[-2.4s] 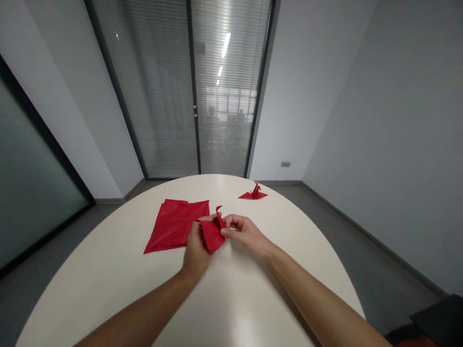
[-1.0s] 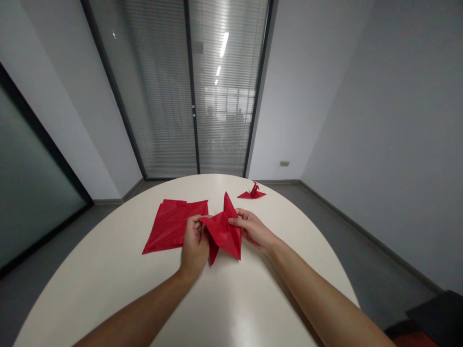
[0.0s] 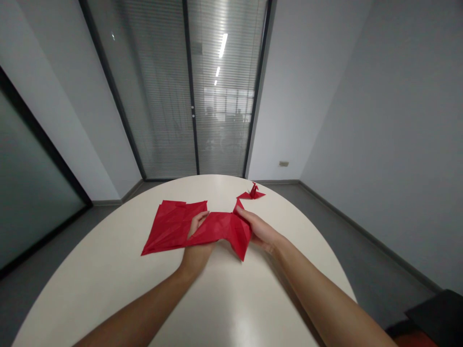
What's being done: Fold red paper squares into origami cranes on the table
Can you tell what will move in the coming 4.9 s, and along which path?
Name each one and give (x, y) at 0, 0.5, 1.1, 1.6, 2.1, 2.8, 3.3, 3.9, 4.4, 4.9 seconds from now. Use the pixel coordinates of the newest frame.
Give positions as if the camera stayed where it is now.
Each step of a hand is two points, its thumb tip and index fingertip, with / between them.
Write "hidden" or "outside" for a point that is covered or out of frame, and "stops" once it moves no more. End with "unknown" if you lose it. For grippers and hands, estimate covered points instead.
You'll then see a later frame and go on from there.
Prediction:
red origami crane paper: (224, 227) (221, 233) (227, 226) (226, 223) (221, 225) (197, 192) (180, 225) (175, 227) stops
red origami crane paper: (252, 194) (252, 194) (252, 194) (252, 194) (252, 194) (252, 194) (252, 194) (244, 193) (216, 212) (215, 212)
left hand: (221, 232)/(209, 214) (203, 227)/(205, 223) (199, 214)/(204, 215) (208, 207)/(207, 207) (203, 204)/(202, 203) (182, 188)/(181, 185) (154, 205)/(161, 212) (131, 178)/(153, 191) unknown
right hand: (234, 208)/(227, 217) (236, 215)/(230, 215) (243, 213)/(240, 197) (242, 216)/(241, 193) (245, 200)/(248, 195) (241, 202)/(239, 198) (252, 214)/(251, 201) (247, 212)/(248, 192) (234, 211)/(232, 205) (224, 228)/(229, 202)

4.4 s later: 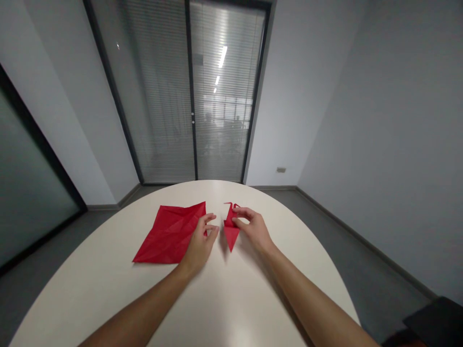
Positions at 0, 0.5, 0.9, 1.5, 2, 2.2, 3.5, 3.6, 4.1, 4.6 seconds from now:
right hand: (234, 219)/(233, 212) (225, 236)/(231, 209) (226, 234)/(224, 229) (223, 234)/(225, 234) (223, 240)/(229, 239) (222, 234)/(227, 233) (222, 238)/(225, 231) (222, 240)/(226, 231) (231, 225)/(229, 227) (227, 232)/(225, 229)

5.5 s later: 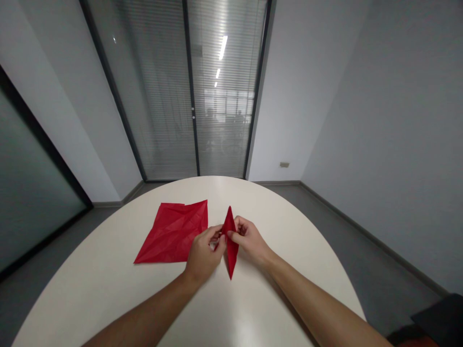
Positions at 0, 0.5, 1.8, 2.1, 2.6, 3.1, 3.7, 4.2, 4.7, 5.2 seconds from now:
red origami crane paper: (231, 240) (232, 238) (226, 235) (225, 238) (225, 236) (228, 230) (224, 231) (217, 228) stops
left hand: (224, 236)/(228, 227) (221, 231)/(224, 233) (216, 227)/(216, 228) (215, 228)/(215, 225) (218, 229)/(216, 227) (218, 230)/(220, 228) (223, 234)/(220, 215) (213, 223)/(216, 219) (222, 227)/(218, 244) (225, 228)/(222, 237)
right hand: (225, 234)/(236, 233) (224, 235)/(228, 229) (232, 223)/(238, 223) (231, 229)/(234, 221) (226, 240)/(226, 225) (239, 232)/(231, 225) (235, 234)/(225, 227) (237, 239)/(226, 216) (235, 228)/(231, 231) (240, 220)/(238, 222)

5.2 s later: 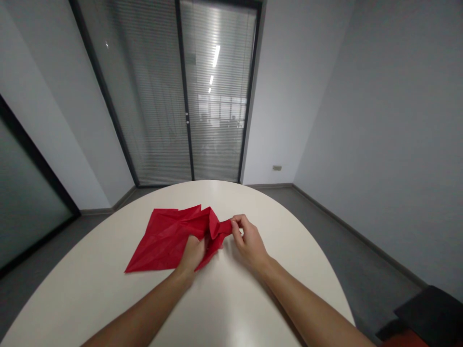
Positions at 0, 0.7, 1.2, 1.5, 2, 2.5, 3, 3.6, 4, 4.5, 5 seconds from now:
red origami crane paper: (209, 230) (209, 224) (210, 222) (214, 228) (212, 219) (213, 210) (195, 213) (173, 230) (187, 224) (201, 222) (210, 229)
stack of red paper squares: (165, 243) (165, 243) (165, 243) (165, 243) (165, 243) (165, 243) (165, 243) (165, 245) (181, 235) (195, 229) (207, 226)
left hand: (217, 232)/(215, 241) (212, 230)/(211, 225) (213, 230)/(208, 226) (214, 230)/(209, 224) (201, 217)/(200, 224) (197, 210)/(194, 216) (176, 200)/(179, 205) (159, 223)/(153, 224) (179, 215)/(181, 215) (191, 222)/(192, 214) (195, 217)/(199, 211)
right hand: (232, 223)/(230, 226) (232, 219)/(229, 215) (236, 217)/(233, 214) (243, 212)/(238, 213) (242, 214)/(238, 212) (242, 217)/(239, 205) (216, 234)/(214, 218) (190, 230)/(203, 216) (198, 224)/(212, 198) (212, 231)/(217, 208) (228, 211)/(232, 204)

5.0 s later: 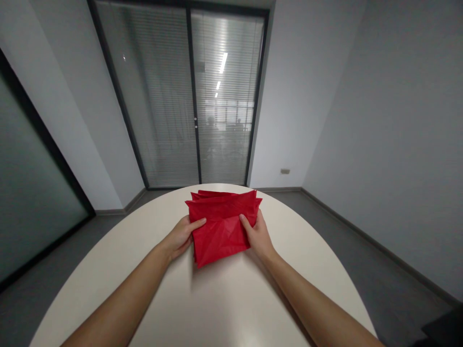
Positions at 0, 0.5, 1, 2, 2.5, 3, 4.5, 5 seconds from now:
red origami crane paper: (223, 231) (222, 242) (222, 243) (149, 220) (155, 216) (151, 222) (143, 228) (143, 228)
stack of red paper squares: (224, 227) (222, 243) (221, 244) (150, 221) (155, 218) (151, 223) (144, 227) (144, 227)
left hand: (209, 220)/(211, 214) (210, 228)/(212, 223) (206, 228)/(210, 225) (172, 227)/(174, 216) (165, 220)/(167, 221) (177, 221)/(173, 214) (214, 236)/(212, 225) (214, 235)/(211, 223)
right hand: (241, 214)/(244, 207) (234, 231)/(235, 209) (220, 250)/(226, 228) (218, 254)/(219, 235) unknown

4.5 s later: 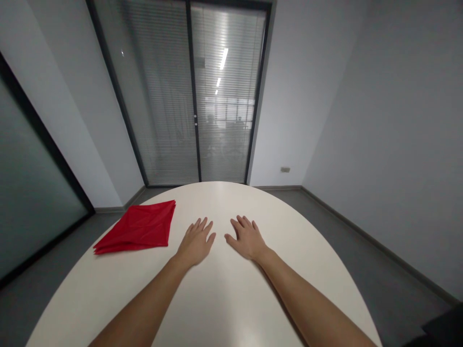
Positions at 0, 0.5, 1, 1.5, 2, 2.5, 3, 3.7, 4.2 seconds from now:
red origami crane paper: (143, 227) (143, 227) (143, 227) (141, 224) (140, 221) (187, 211) (213, 234) (225, 249) (223, 247)
left hand: (214, 234)/(212, 223) (214, 234)/(211, 222) (173, 217)/(159, 208) (163, 216)/(162, 221) (157, 210)/(157, 218) (203, 213)/(205, 206) (216, 234)/(211, 220) (222, 241)/(219, 227) (219, 238)/(215, 224)

